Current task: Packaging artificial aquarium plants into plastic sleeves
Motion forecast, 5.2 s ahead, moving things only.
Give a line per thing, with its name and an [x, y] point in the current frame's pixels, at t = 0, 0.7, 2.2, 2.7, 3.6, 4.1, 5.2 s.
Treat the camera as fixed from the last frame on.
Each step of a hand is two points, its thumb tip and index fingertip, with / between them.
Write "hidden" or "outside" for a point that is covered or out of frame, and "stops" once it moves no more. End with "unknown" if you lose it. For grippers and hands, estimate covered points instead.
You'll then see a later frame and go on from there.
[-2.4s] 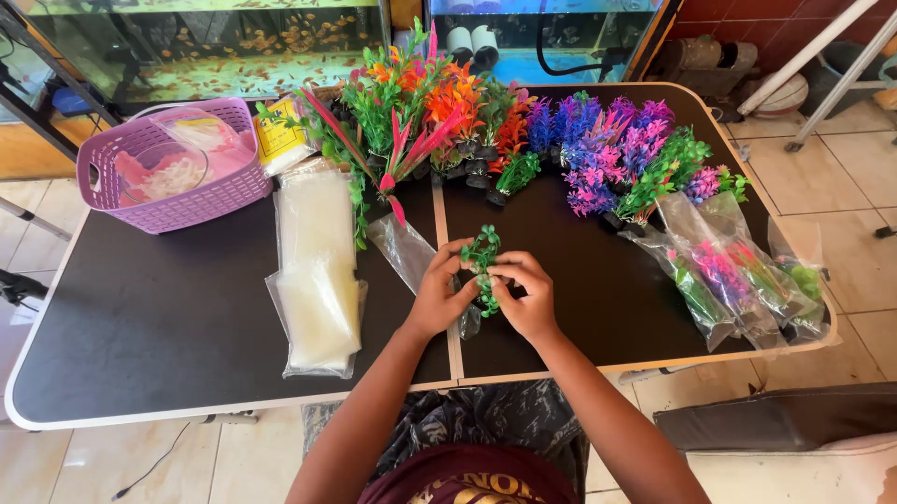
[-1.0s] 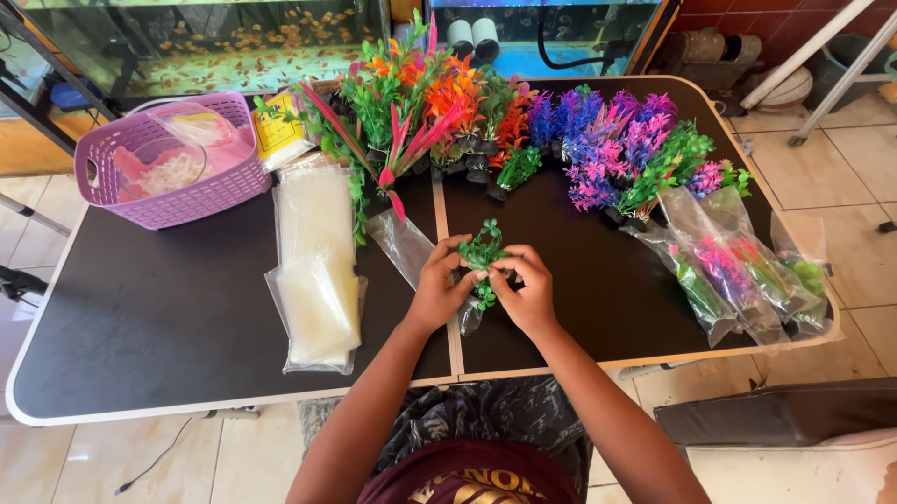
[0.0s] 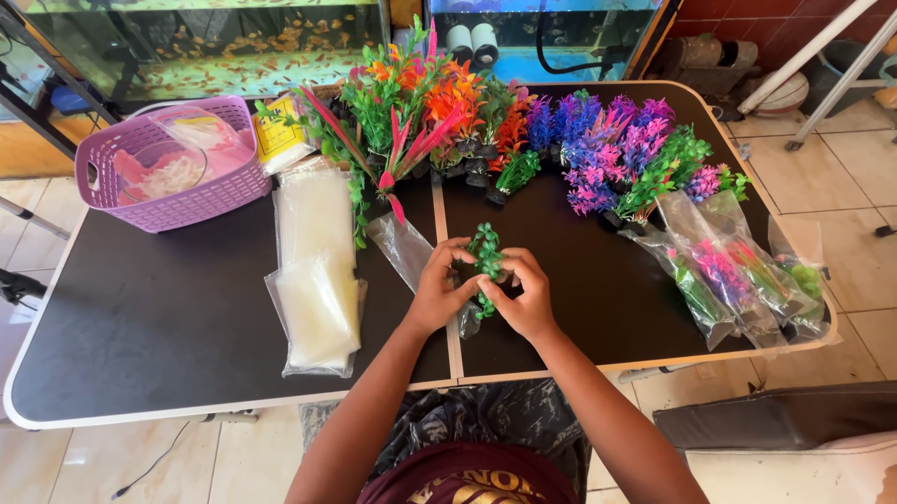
small green artificial plant: [485, 265] [485, 264] [490, 266] [495, 270] [495, 318] stops
clear plastic sleeve: [415, 262] [415, 262] [415, 262] [415, 262] [428, 256] [424, 255] [434, 270]
left hand: [484, 277]/[473, 261] [448, 265]/[446, 229] [481, 276]/[480, 252] [482, 275]/[472, 242] [457, 306]/[454, 308] [455, 304]/[452, 307] [491, 331]/[480, 324]
right hand: [482, 277]/[493, 272] [492, 295]/[522, 226] [485, 282]/[484, 252] [496, 278]/[492, 248] [494, 325]/[484, 309] [497, 318]/[496, 303] [488, 321]/[491, 312]

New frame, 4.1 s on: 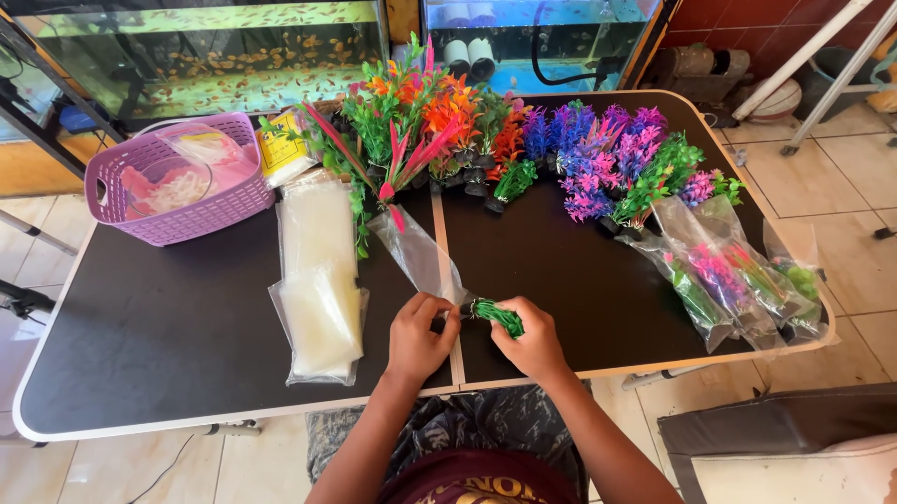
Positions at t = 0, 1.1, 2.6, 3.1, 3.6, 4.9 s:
small green artificial plant: [495, 315] [493, 321] [468, 311] [458, 314] [455, 306] [445, 302]
left hand: [454, 309]/[452, 312] [490, 335]/[479, 329] [460, 315]/[409, 279] [438, 291]/[445, 285] [461, 301]/[451, 281] [455, 301]/[432, 276]
right hand: [496, 323]/[495, 308] [487, 326]/[490, 316] [476, 323]/[476, 311] [459, 333]/[465, 308] [475, 324]/[474, 315] [457, 331]/[454, 311]

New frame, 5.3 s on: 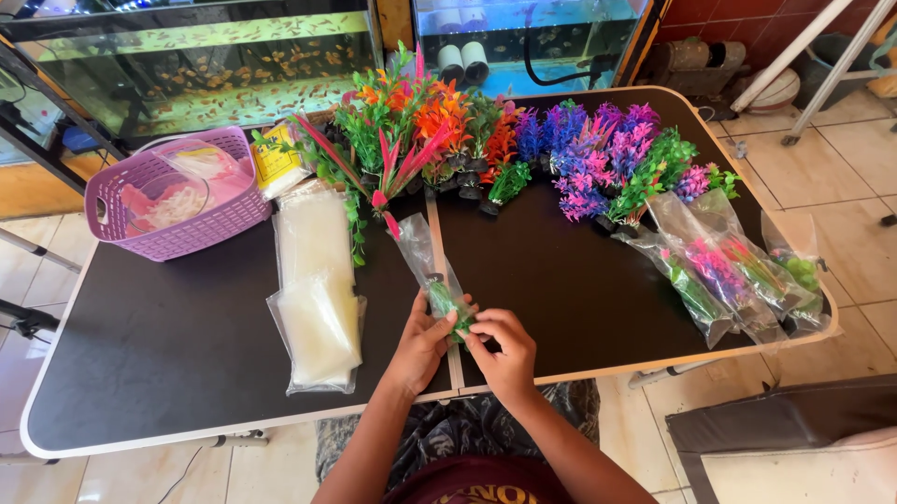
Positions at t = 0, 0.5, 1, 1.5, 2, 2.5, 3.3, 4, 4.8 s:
clear plastic sleeve: [430, 270] [427, 268] [427, 268] [418, 280] [416, 282] [412, 284] [402, 297] stops
left hand: [456, 313]/[433, 280] [447, 307]/[435, 283] [429, 298]/[433, 279] [459, 318]/[446, 288] [423, 293]/[433, 285] [431, 297]/[428, 287] [431, 295]/[422, 292] [444, 302]/[426, 303] [436, 300]/[420, 290]
right hand: [465, 328]/[472, 328] [444, 344]/[435, 324] [448, 346]/[439, 307] [471, 320]/[474, 303] [475, 318]/[472, 313] [464, 324]/[471, 315] [464, 325]/[467, 317] [475, 317]/[477, 316] [470, 326]/[474, 326]

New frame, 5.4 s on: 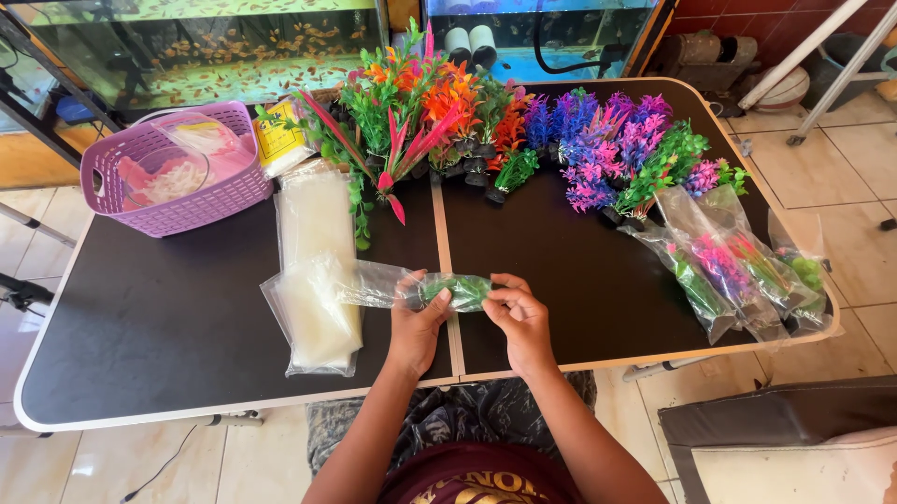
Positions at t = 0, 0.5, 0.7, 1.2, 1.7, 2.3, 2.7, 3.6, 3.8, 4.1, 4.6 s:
small green artificial plant: [453, 291] [459, 291] [460, 294] [451, 296] [450, 300] [446, 302] [437, 298] stops
clear plastic sleeve: [409, 288] [415, 287] [415, 288] [410, 279] [421, 269] [417, 269] [403, 271] stops
left hand: [449, 290]/[425, 272] [451, 291]/[428, 272] [452, 291]/[429, 273] [441, 285]/[421, 267] [453, 294]/[442, 269] [423, 279]/[431, 267] [410, 276]/[411, 258] [422, 278]/[430, 270] [411, 276]/[423, 267] [417, 278]/[423, 264] [422, 279]/[425, 267]
right hand: [484, 302]/[486, 295] [505, 291]/[491, 276] [505, 290]/[490, 278] [474, 311]/[485, 291] [461, 323]/[466, 300] [466, 326]/[472, 303] [459, 325]/[456, 307] [437, 347]/[434, 317] [454, 336]/[462, 312] [451, 326]/[454, 315] [452, 327]/[455, 317]

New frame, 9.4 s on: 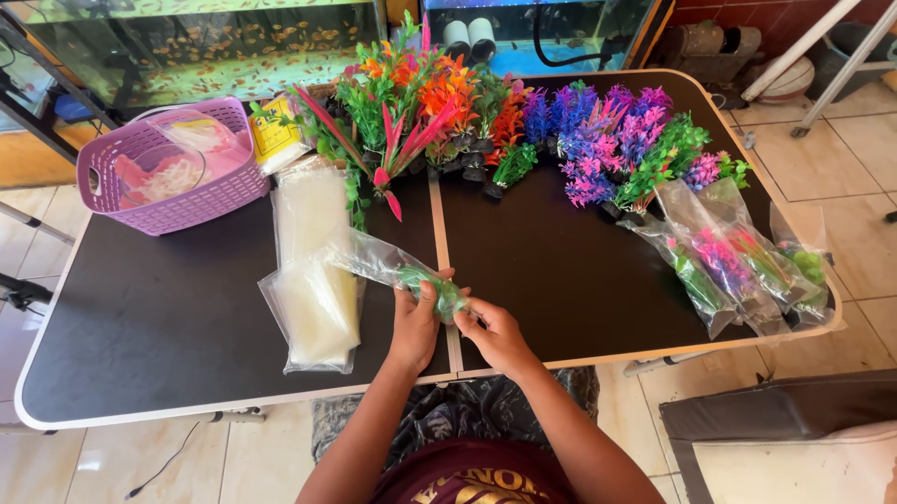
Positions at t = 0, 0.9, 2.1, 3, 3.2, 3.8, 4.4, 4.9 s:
small green artificial plant: [437, 291] [441, 296] [444, 285] [444, 285] [446, 285] [444, 286] [451, 276] [448, 283]
clear plastic sleeve: [399, 272] [402, 271] [406, 271] [409, 268] [412, 267] [408, 269] [426, 254] [427, 259]
left hand: [426, 279]/[423, 273] [427, 281]/[426, 277] [460, 296]/[429, 270] [456, 294]/[423, 262] [462, 299]/[430, 264] [456, 291]/[437, 270] [450, 294]/[427, 265] [444, 294]/[447, 272]
right hand: [455, 313]/[452, 319] [445, 325]/[452, 326] [469, 308]/[471, 312] [468, 303]/[471, 304] [472, 302]/[479, 305] [473, 302]/[473, 298] [475, 304]/[476, 299] [465, 306]/[470, 278]

